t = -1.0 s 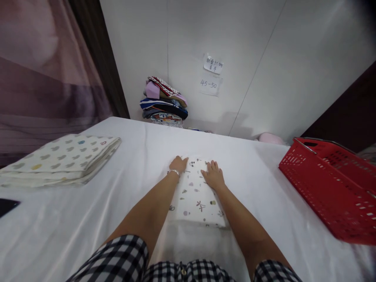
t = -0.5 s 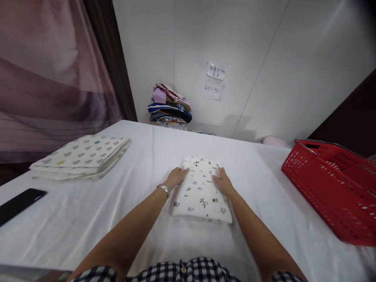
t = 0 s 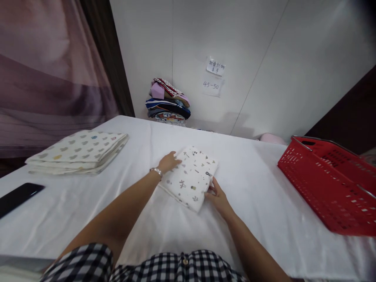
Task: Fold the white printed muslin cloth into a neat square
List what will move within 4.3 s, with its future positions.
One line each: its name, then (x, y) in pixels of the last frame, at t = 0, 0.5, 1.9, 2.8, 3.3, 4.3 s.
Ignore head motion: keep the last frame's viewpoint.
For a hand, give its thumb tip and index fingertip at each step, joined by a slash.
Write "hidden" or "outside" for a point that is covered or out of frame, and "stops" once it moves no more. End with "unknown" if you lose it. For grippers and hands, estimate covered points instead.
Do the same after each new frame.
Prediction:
white printed muslin cloth: (190, 177) (187, 175) (182, 167) stops
left hand: (181, 163)/(176, 155) (174, 167)/(166, 165) (176, 185)/(178, 180) stops
right hand: (207, 192)/(214, 177) (212, 162)/(214, 157) (218, 178)/(215, 175) (217, 181)/(210, 175) (216, 180)/(209, 175) (212, 176)/(213, 180)

